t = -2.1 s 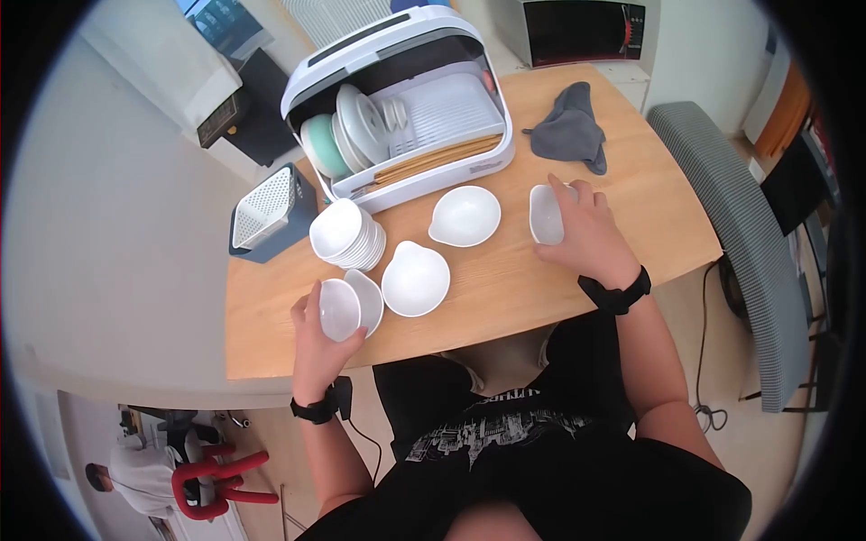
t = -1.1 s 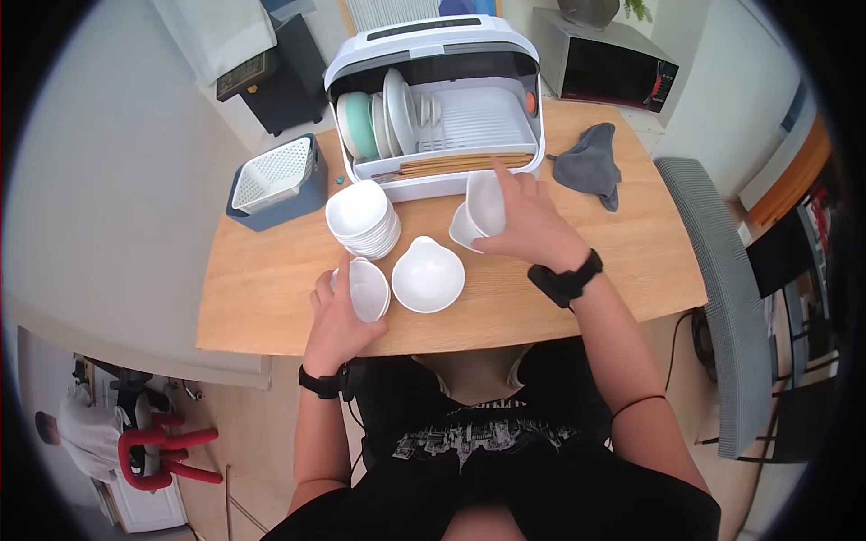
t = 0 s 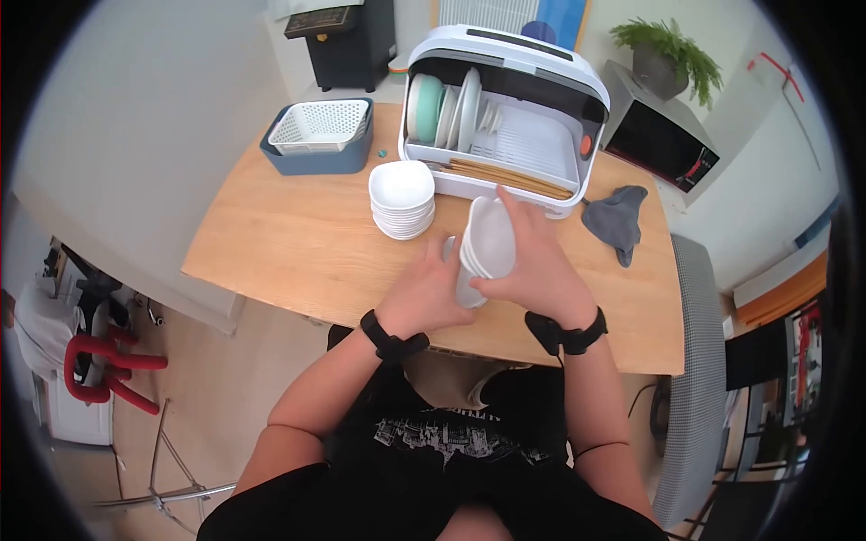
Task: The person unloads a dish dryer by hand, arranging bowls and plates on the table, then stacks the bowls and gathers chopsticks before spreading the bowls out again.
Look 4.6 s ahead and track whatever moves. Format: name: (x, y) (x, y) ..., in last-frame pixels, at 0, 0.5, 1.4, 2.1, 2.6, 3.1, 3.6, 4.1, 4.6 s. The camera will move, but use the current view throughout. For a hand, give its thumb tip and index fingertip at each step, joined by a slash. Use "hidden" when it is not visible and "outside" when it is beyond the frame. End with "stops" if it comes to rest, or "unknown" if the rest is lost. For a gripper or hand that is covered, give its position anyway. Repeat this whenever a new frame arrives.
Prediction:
stack of small white square dishes: (402, 199) (402, 199) (409, 200) (486, 143) (554, 127) stops
white spouted bowl: (494, 237) (453, 256) (456, 264) (467, 267) (467, 267) (467, 267) (467, 267) (468, 268) (474, 195)
left hand: (471, 310)/(462, 240) (368, 207)/(354, 208) (395, 204)/(410, 193) (465, 143)/(485, 139) (548, 122)/(555, 132) (553, 122)/(552, 132) (545, 112)/(520, 124) (450, 252)/(453, 257) (459, 208)/(482, 200)
right hand: (483, 279)/(507, 188) (445, 299)/(455, 216) (447, 308)/(461, 233) (569, 289)/(580, 270) (602, 305)/(597, 298) (601, 306)/(595, 298) (598, 306)/(591, 298) (586, 304)/(580, 299) (587, 310)/(583, 303)

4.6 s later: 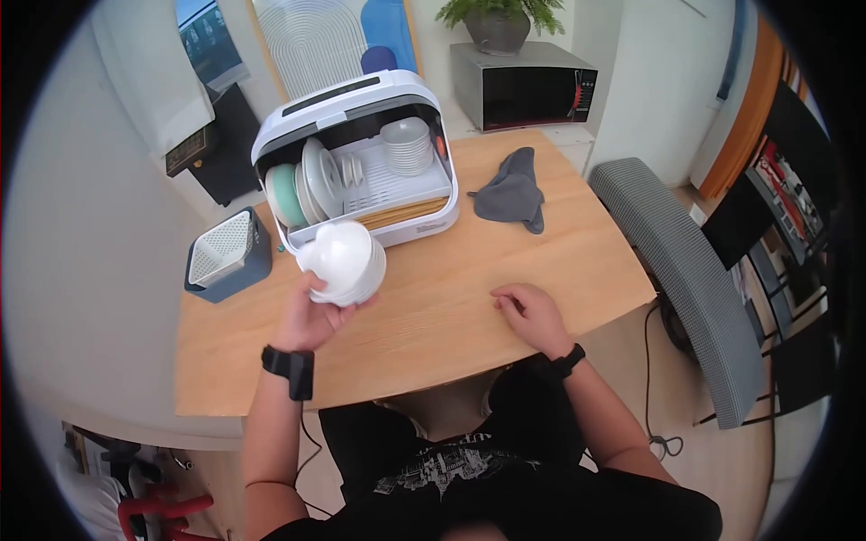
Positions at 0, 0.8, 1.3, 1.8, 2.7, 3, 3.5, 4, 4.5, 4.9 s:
white spouted bowl: (341, 260) (376, 162) (377, 171) (384, 173) (383, 173) (390, 170) (383, 168) (373, 156) (448, 270) (521, 244)
left hand: (327, 280)/(355, 257) (364, 176)/(372, 172) (363, 182)/(367, 181) (372, 178)/(367, 180) (336, 267)/(347, 288) (340, 270)/(352, 287) stops
right hand: (506, 299)/(500, 295) (505, 295)/(499, 290) (503, 294)/(497, 290) (502, 296)/(497, 292) (396, 168)/(406, 165) (402, 172)/(407, 172) (396, 170)/(400, 168) (386, 161)/(390, 159) (455, 267)/(453, 268) (532, 247)/(527, 252)

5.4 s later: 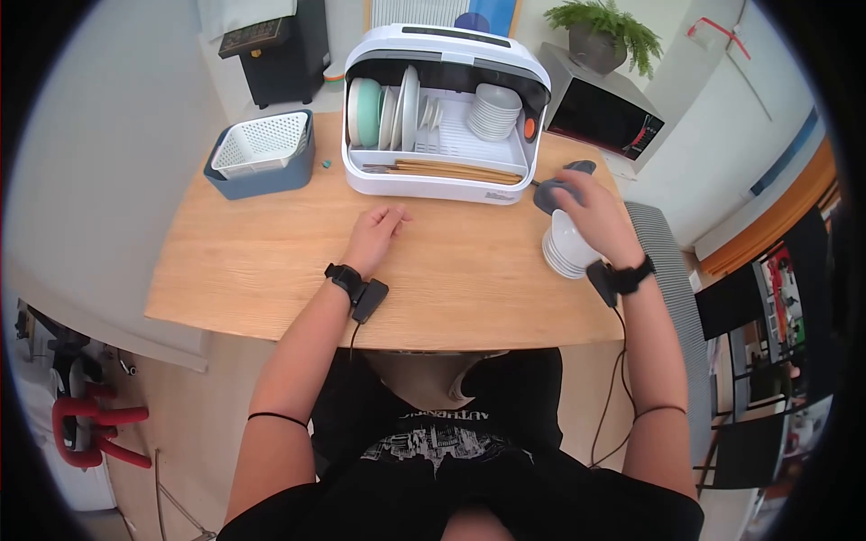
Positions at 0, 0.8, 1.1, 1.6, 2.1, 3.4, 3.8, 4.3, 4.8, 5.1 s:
bundle of wooden chopsticks: (457, 170) (456, 167) (451, 167) (445, 168) (442, 167) (440, 169) (441, 170) (442, 168) (450, 143) (427, 185)
left hand: (402, 205)/(410, 221) (395, 198)/(405, 214) (397, 201)/(407, 214) (398, 200)/(408, 214) (398, 199)/(408, 214) (397, 199)/(407, 214) (396, 199)/(406, 214) (397, 200)/(407, 214) (411, 205)/(419, 206) (446, 210)/(443, 204)
right hand: (560, 192)/(563, 175) (511, 178)/(512, 182) (498, 180)/(494, 171) (454, 193)/(483, 169) (456, 193)/(481, 173) (463, 176)/(472, 170) (466, 179)/(471, 168) (468, 180)/(468, 169) (478, 194)/(485, 188) (413, 245)/(408, 225)

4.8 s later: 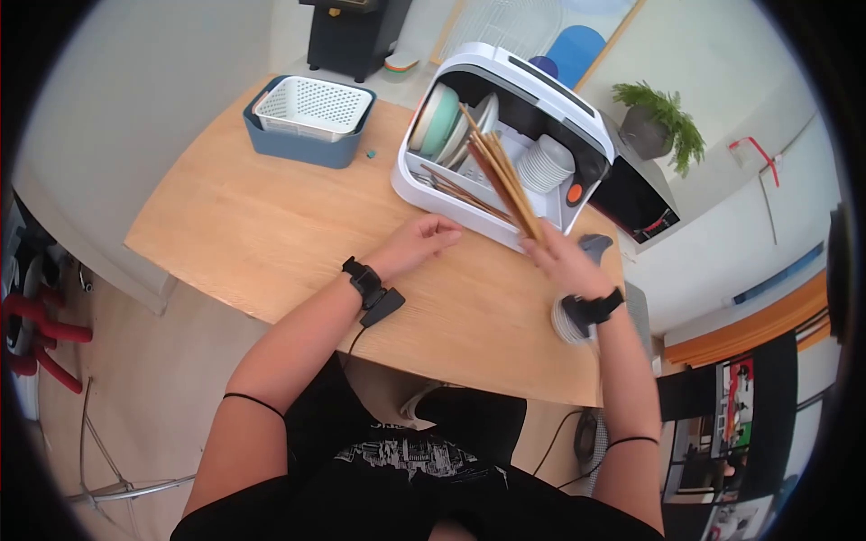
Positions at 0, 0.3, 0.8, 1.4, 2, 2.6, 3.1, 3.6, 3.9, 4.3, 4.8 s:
white spouted bowl: (574, 321) (574, 321) (574, 321) (574, 321) (574, 321) (574, 321) (574, 321) (574, 321) (595, 311) (563, 300) (526, 270)
bundle of wooden chopsticks: (506, 183) (475, 216) (490, 243) (458, 217) (490, 189) (471, 194) (470, 194) (479, 201) stops
left hand: (459, 232)/(462, 235) (503, 254)/(496, 245) (518, 282)/(510, 266) (489, 256)/(484, 259) (466, 244)/(469, 239) (464, 240)/(467, 238) (464, 238)/(467, 239) (463, 237)/(470, 235) (479, 235)/(487, 230) (476, 264)/(479, 259) (478, 256)/(475, 245)
right hand: (526, 245)/(531, 240) (449, 273)/(447, 250) (452, 294)/(466, 250) (446, 275)/(463, 237) (503, 220)/(524, 207) (486, 217)/(513, 204) (493, 214)/(509, 200) (588, 259)/(591, 253) (570, 311)/(598, 281) (528, 307)/(562, 261) (492, 285)/(528, 231)

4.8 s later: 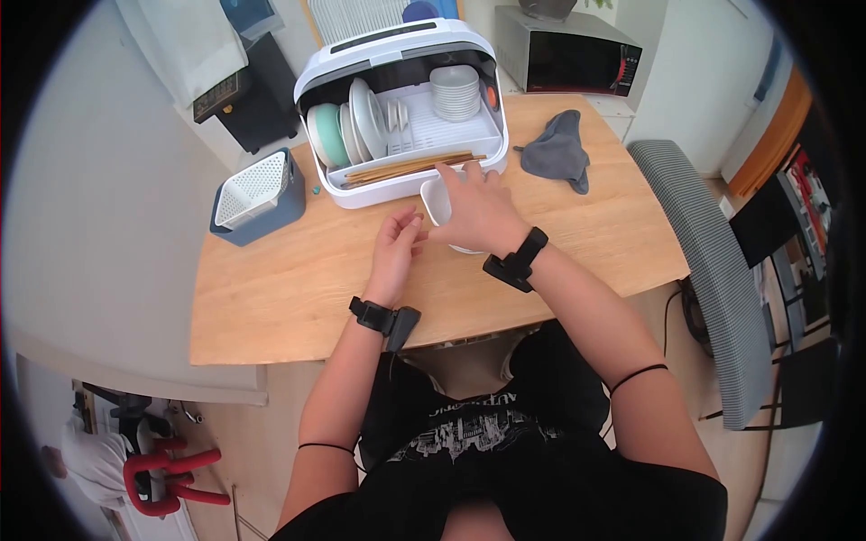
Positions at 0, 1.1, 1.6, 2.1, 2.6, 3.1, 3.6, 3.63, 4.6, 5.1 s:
white spouted bowl: (447, 206) (559, 220) (637, 218) (617, 222) stops
white spouted bowl: hidden (485, 202) (358, 254) (374, 255) (368, 264) stops
white spouted bowl: hidden hidden (473, 218) (473, 218) (444, 222) (505, 183) (493, 214) stops
white spouted bowl: hidden hidden hidden hidden hidden (449, 237) (460, 228) (460, 227) (435, 235) (499, 289)
left hand: (416, 218)/(417, 208) (504, 227)/(462, 165) (382, 271)/(339, 225) (399, 274)/(355, 227) (403, 271)/(387, 231) (467, 260)/(433, 210) (479, 246)/(437, 191) (478, 244)/(438, 191) (460, 250)/(425, 191) (511, 317)/(512, 258)
right hand: (439, 234)/(446, 167) (543, 249)/(554, 194) (615, 231)/(639, 197) (526, 219)/(547, 172) (429, 250)/(448, 190) (493, 211)/(512, 149) (484, 241)/(486, 176) (484, 242)/(487, 177) (573, 275)/(569, 261) (580, 253)/(587, 215)

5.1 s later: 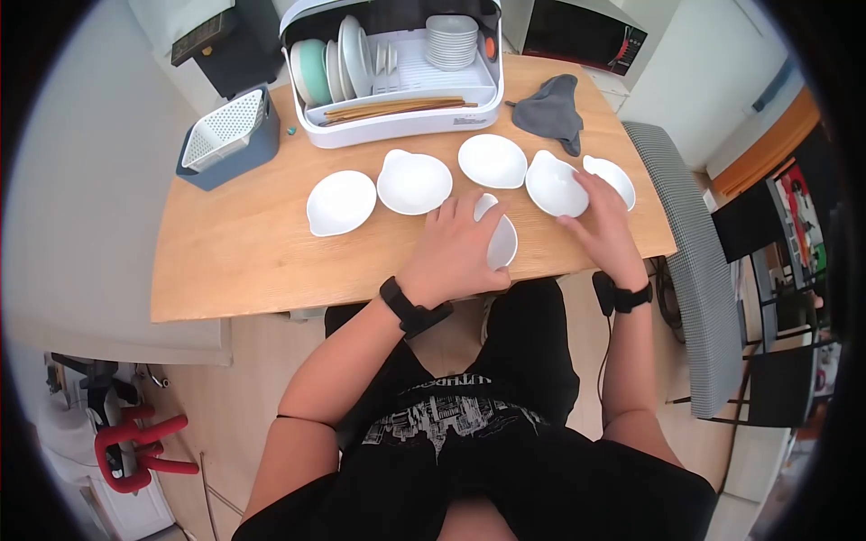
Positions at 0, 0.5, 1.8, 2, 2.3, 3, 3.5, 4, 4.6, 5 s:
white spouted bowl: (613, 183) (613, 183) (494, 124) (470, 138) hidden hidden hidden hidden hidden hidden
white spouted bowl: (556, 185) (551, 167) (507, 117) (481, 130) (478, 142) (539, 121) (485, 176) (469, 194) (417, 196) (379, 189)
white spouted bowl: (341, 203) (341, 203) (407, 155) (417, 163) (415, 164) (478, 190) (466, 216) hidden hidden hidden
white spouted bowl: (492, 161) (492, 161) (492, 161) (492, 161) (462, 151) hidden hidden hidden hidden hidden
white spouted bowl: (489, 235) (473, 218) (473, 218) (473, 218) (473, 218) (473, 218) hidden hidden hidden hidden
left hand: (497, 270)/(503, 205) (466, 247)/(466, 200) (433, 180)/(384, 124) (448, 188)/(396, 137) (449, 191)/(396, 137) (494, 227)/(464, 148) (492, 240)/(451, 157) (463, 193)/(456, 183) (395, 213)/(391, 188) (358, 201)/(352, 184)
right hand: (573, 210)/(583, 172) (547, 204)/(554, 139) (491, 151)/(520, 89) (466, 167)/(494, 102) (467, 176)/(491, 111) (520, 154)/(549, 92) (491, 223)/(482, 131) (466, 242)/(463, 148) (451, 21)/(456, 33) (450, 23)/(471, 41)

